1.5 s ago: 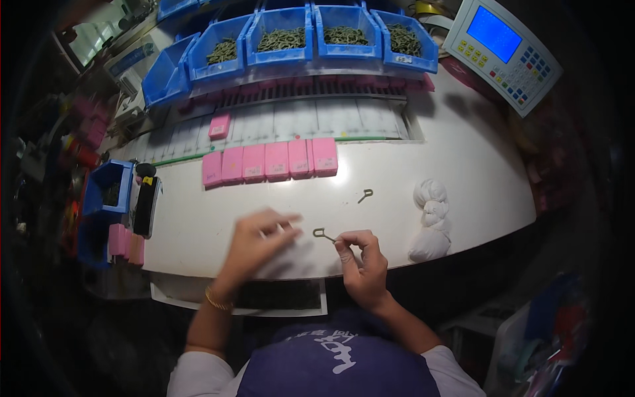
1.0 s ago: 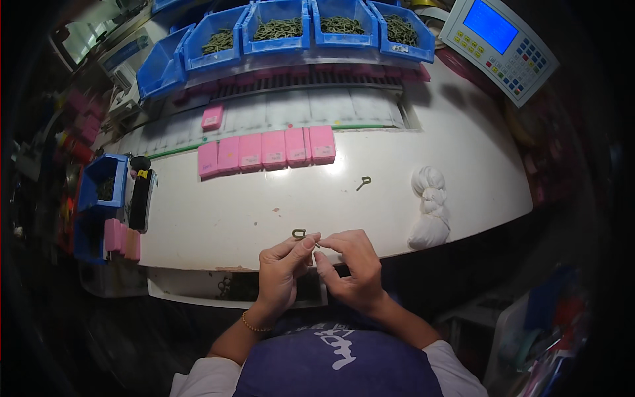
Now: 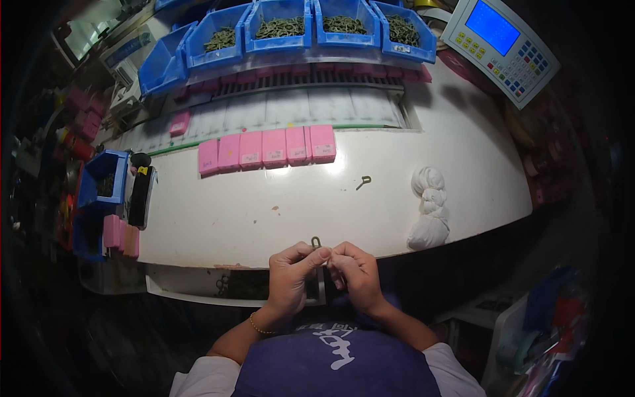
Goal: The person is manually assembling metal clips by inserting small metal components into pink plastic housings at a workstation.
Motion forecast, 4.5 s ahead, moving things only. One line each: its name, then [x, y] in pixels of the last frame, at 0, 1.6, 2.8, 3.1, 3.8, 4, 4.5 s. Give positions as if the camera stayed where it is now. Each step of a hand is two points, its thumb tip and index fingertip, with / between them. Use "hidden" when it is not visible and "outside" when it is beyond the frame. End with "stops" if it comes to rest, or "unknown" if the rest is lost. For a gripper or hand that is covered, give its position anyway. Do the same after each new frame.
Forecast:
olive-green ring with stem: [317, 244] [380, 195] stops
pink rubber mold: [322, 142] [335, 194] [302, 237] [311, 237] [316, 236] [314, 234] [281, 245]
olive-green ring with stem: hidden hidden [288, 239] [301, 230] [328, 207] stops
left hand: [324, 249]/[322, 259] [343, 204]/[332, 174] [289, 247]/[277, 221] [308, 245]/[296, 221] [309, 245]/[296, 217] [305, 241]/[293, 219] [237, 213]/[284, 208]
right hand: [334, 257]/[329, 267] [384, 212]/[388, 204] [333, 234]/[332, 210] [334, 239]/[327, 221] [335, 214]/[338, 201] [323, 233]/[339, 209] [308, 272]/[316, 254]

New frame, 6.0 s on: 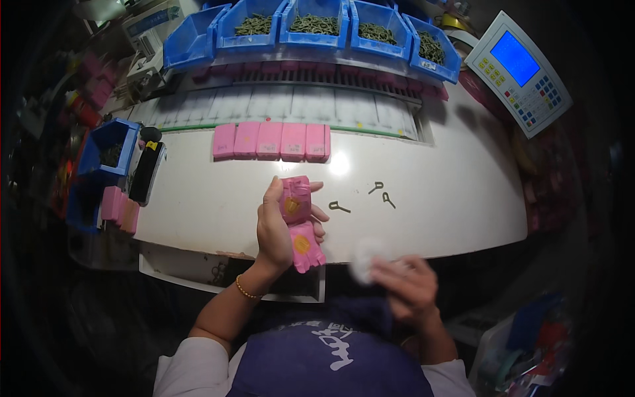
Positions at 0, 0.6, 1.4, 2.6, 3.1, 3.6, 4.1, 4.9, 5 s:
pink rubber mold: [300, 223] [336, 233] [277, 218] [236, 93] stops
pink rubber mold: [317, 142] [317, 142] [317, 142] [327, 151] [326, 221] [325, 219] [331, 240] [304, 228] [310, 232]
white cloth powder pouch: [381, 264] [438, 226] stops
dark rubber band: [325, 141] [325, 141] [325, 141] [335, 150] [334, 217] [333, 216] [353, 245] [421, 205] [413, 200]
left hand: [272, 178]/[315, 185] [302, 211]/[325, 217] [273, 234]/[263, 205] [325, 174]/[318, 127] [327, 218]/[322, 193] [331, 221]/[325, 217] [331, 248]/[330, 232] [303, 236]/[304, 225] [308, 241]/[308, 228]
right hand: [393, 284]/[377, 271] [333, 243]/[333, 215] [367, 231]/[365, 220] [373, 228]/[375, 212] [341, 238]/[340, 207] [343, 240]/[348, 222] [363, 246]/[349, 245] [405, 204]/[412, 193] [349, 242]/[352, 220]

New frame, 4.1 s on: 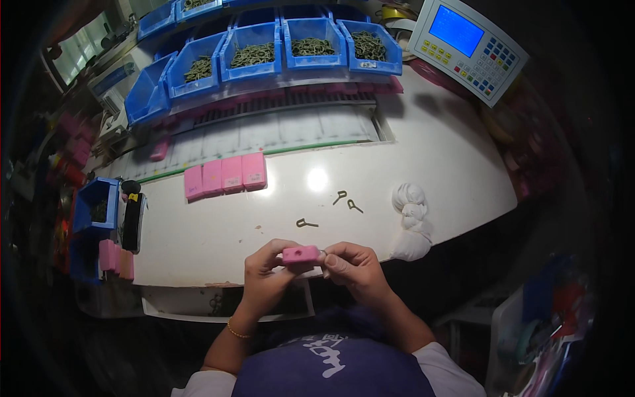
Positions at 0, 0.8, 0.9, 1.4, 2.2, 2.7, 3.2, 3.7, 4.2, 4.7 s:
pink rubber mold: [301, 256] [278, 249] [283, 252] [285, 255] [287, 260] [288, 259] [290, 257] [287, 257] stops
dark rubber band: [322, 257] [388, 205] [380, 201] stops
left hand: [305, 263]/[301, 249] [279, 257]/[278, 246] [284, 261]/[283, 249] [294, 270]/[284, 241] [297, 274]/[288, 244] [299, 273]/[287, 248] [301, 270]/[288, 242] [296, 272]/[286, 243] [294, 273]/[286, 243] [293, 272]/[276, 239]
right hand: [332, 256]/[320, 257] [372, 207]/[376, 194] [320, 254]/[319, 233] [289, 273]/[287, 251] [289, 252]/[281, 246] [290, 244]/[283, 244] [301, 239]/[293, 228] [299, 272]/[286, 233] [292, 262]/[287, 232] [296, 262]/[289, 228]

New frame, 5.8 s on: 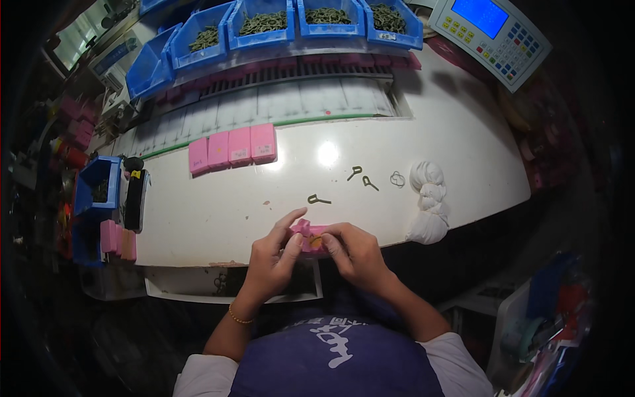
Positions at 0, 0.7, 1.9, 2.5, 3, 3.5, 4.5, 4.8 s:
pink rubber mold: [311, 238] [291, 255] [313, 245] [308, 233] [306, 237] [329, 234] [315, 288] [301, 232]
white cloth powder pouch: [429, 201] [429, 201] [355, 220] [342, 271] [457, 198] stops
olive-green ring with stem: [316, 237] [324, 208] stops
left hand: [301, 237]/[301, 210] [278, 246]/[278, 212] [293, 202]/[314, 202] [281, 196]/[301, 191] [283, 195]/[307, 202] [323, 248]/[319, 224] [316, 296]/[334, 257] [307, 239]/[303, 225]
right hand: [326, 240]/[326, 232] [312, 260]/[319, 248] [359, 248]/[347, 238] [363, 297]/[335, 285] [398, 229]/[401, 190] [333, 247]/[332, 219] [320, 278]/[307, 252] [403, 196]/[404, 184]

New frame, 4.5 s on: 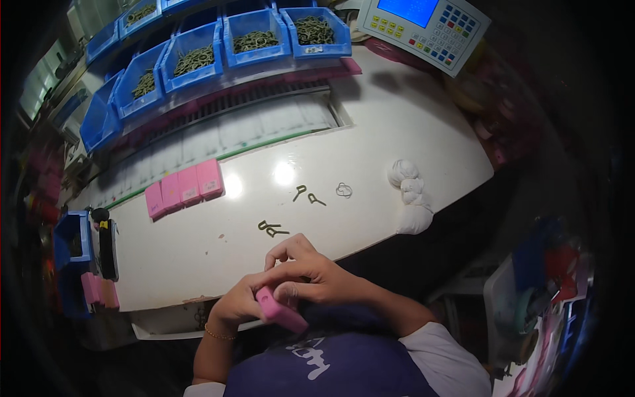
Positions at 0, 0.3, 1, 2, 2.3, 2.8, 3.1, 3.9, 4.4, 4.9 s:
pink rubber mold: [280, 310] [257, 257] [245, 255] [253, 251] [252, 252] [243, 256] [263, 263] [262, 263] [261, 261] [226, 271]
dark rubber band: [343, 190] [343, 189] [294, 251] [277, 282] [281, 286] [297, 256] [270, 258] [270, 261] [266, 258] [241, 263]
left hand: [281, 317]/[294, 276] [264, 264]/[258, 252] [278, 271]/[267, 243] [276, 266]/[265, 262] [279, 269]/[269, 265] [262, 265]/[251, 243] [263, 271]/[264, 249] [263, 273]/[260, 254] [261, 270]/[256, 252] [244, 271]/[239, 250]
right hand: [282, 300]/[264, 277] [353, 205]/[351, 193] [306, 251]/[306, 245] [302, 286]/[282, 281] [300, 297]/[283, 298] [305, 265]/[290, 242] [285, 269]/[268, 247] [292, 270]/[278, 252] [300, 263]/[285, 253] [335, 228]/[330, 219]

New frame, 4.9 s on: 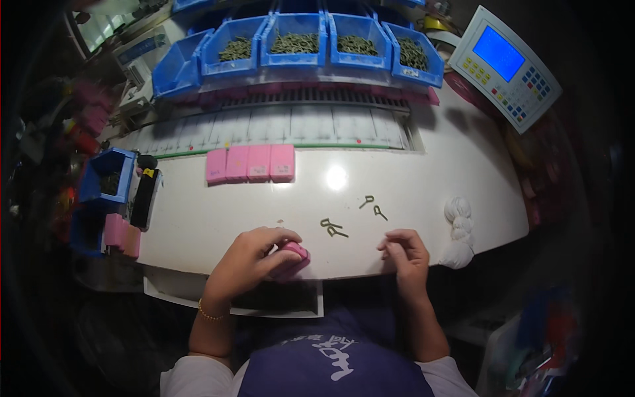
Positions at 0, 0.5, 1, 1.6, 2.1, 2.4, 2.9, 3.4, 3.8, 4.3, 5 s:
pink rubber mold: [292, 257] [259, 176] [232, 103] [151, 141] [151, 141] [151, 141] [151, 141] [151, 141] [151, 141] [151, 141] hidden
pink rubber mold: [282, 162] [282, 162] [282, 162] [282, 162] [282, 162] [282, 162] [325, 252] [309, 256] [312, 260] [296, 253] [313, 255]
dark rubber band: [297, 252] [256, 171] [233, 120] [196, 128] [196, 128] [196, 128] hidden hidden hidden hidden hidden
olive-green ring with stem: hidden hidden hidden hidden hidden hidden hidden hidden hidden [281, 253] [317, 254]
left hand: [295, 261]/[295, 239] [268, 202]/[251, 177] [241, 121]/[222, 116] [200, 110]/[187, 101] [207, 107]/[200, 104] [294, 191]/[284, 141] [323, 281]/[328, 232] [316, 270]/[309, 239] [312, 274]/[308, 244] [278, 263]/[272, 230] [312, 263]/[302, 237]
right hand: [390, 243]/[387, 233] [410, 235]/[407, 230] [402, 240]/[400, 235] [404, 242]/[400, 238] [407, 240]/[403, 236] [406, 237]/[401, 233] [314, 277]/[315, 242] [316, 270]/[310, 237] [320, 268]/[310, 242] [322, 264]/[323, 237] [324, 258]/[328, 254]

